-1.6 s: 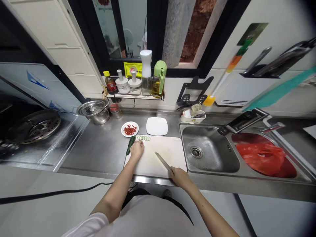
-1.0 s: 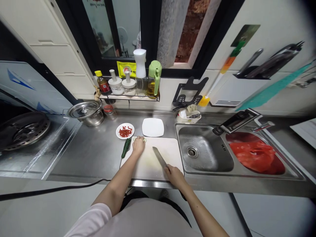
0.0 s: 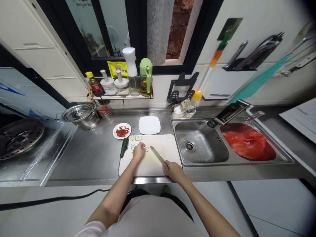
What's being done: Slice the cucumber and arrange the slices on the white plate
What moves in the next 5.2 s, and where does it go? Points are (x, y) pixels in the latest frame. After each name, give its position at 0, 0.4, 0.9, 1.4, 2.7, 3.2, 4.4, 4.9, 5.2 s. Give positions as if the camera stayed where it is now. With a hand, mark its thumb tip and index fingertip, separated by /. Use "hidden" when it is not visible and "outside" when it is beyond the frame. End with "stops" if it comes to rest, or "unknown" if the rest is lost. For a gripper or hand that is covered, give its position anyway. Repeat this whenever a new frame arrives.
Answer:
right hand: (165, 164)/(166, 166) (162, 164)/(163, 166) (162, 165)/(162, 167) (163, 166)/(162, 168) (160, 164)/(159, 164) (163, 167)/(162, 167) (161, 164)/(160, 165) stops

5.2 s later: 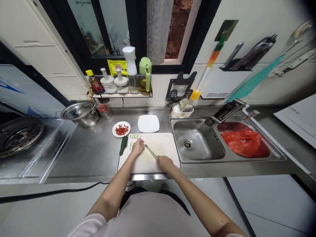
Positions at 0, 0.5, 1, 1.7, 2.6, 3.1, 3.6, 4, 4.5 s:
kitchen knife: (152, 152) (154, 154) (159, 155) (158, 156) (157, 156) (159, 156) (159, 155) (155, 153) (151, 152)
cucumber slice: (145, 147) (145, 147) (145, 147) (133, 148) (132, 149) hidden hidden hidden hidden
cucumber slice: (139, 136) (139, 136) (139, 136) (139, 136) (139, 136) (139, 136) (139, 136) (143, 144) (145, 146)
left hand: (142, 148)/(144, 143) (143, 148)/(143, 142) (143, 147)/(144, 142) (131, 149)/(133, 147) (131, 150)/(132, 148) (135, 141)/(135, 139) (137, 139)/(138, 136) (140, 143)/(142, 141) (141, 146)/(143, 145)
right hand: (159, 160)/(158, 161) (160, 162)/(161, 164) (166, 163)/(166, 166) (164, 164)/(164, 166) (164, 164)/(164, 166) (164, 164)/(165, 166) (165, 163)/(166, 166) (162, 161)/(162, 163) (158, 160)/(158, 162)

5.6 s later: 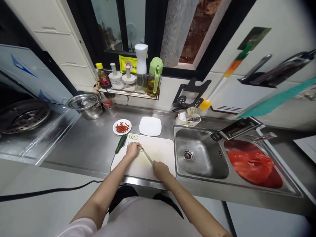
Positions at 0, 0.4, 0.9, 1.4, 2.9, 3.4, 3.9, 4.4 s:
kitchen knife: (148, 156) (147, 156) (147, 156) (148, 158) (152, 157) (154, 157) stops
cucumber slice: (141, 149) (141, 149) (141, 148) (142, 149) (141, 148) (134, 147) (127, 150) (128, 151)
left hand: (139, 148)/(141, 147) (140, 148)/(141, 147) (140, 149)/(141, 147) (140, 149)/(139, 146) (140, 149)/(140, 147) (133, 147)/(132, 146) (126, 151)/(126, 150) (124, 152)/(126, 150)

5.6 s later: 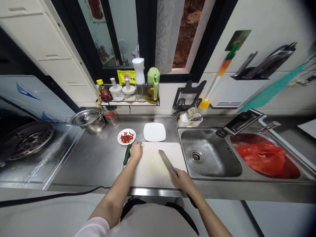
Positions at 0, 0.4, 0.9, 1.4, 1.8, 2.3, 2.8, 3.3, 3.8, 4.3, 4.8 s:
kitchen knife: (166, 161) (166, 161) (164, 163) (160, 166) stops
cucumber slice: (142, 145) (145, 147) (152, 158) stops
left hand: (141, 146)/(142, 144) (143, 147)/(144, 145) (150, 157)/(151, 156) stops
right hand: (173, 171)/(173, 175) (173, 171)/(173, 174) (172, 173)/(172, 175) (169, 175)/(169, 178) (167, 174)/(168, 177) (168, 174)/(167, 176) (168, 175)/(167, 176) (170, 177)/(168, 177) stops

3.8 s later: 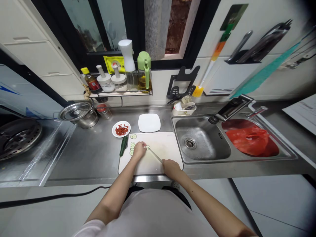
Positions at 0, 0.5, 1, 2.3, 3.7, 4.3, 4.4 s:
cucumber slice: (148, 147) (148, 147) (148, 147) (148, 149) (131, 156) stops
left hand: (145, 148)/(145, 146) (145, 149)/(146, 146) (145, 149)/(146, 146) (146, 148)/(147, 146) (127, 157)/(129, 155) (124, 147)/(124, 146) (123, 144)/(123, 142)

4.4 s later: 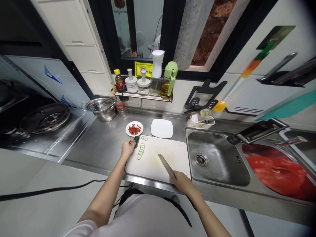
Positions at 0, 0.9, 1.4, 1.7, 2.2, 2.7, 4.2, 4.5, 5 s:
kitchen knife: (166, 165) (167, 158) (167, 158) (167, 159) (167, 159) (163, 158) stops
cucumber slice: (146, 138) (146, 139) (147, 138) (150, 141) (154, 150) stops
left hand: (134, 143)/(134, 142) (146, 137)/(145, 136) (146, 138)/(147, 137) (148, 140)/(149, 139) (153, 149)/(154, 147) (152, 148)/(151, 147) stops
right hand: (173, 175)/(173, 178) (172, 168)/(173, 172) (172, 168)/(173, 172) (173, 169)/(173, 173) (173, 169)/(173, 172) (170, 168)/(171, 172) (171, 170)/(170, 170) (171, 168)/(170, 170) (170, 167)/(168, 168)

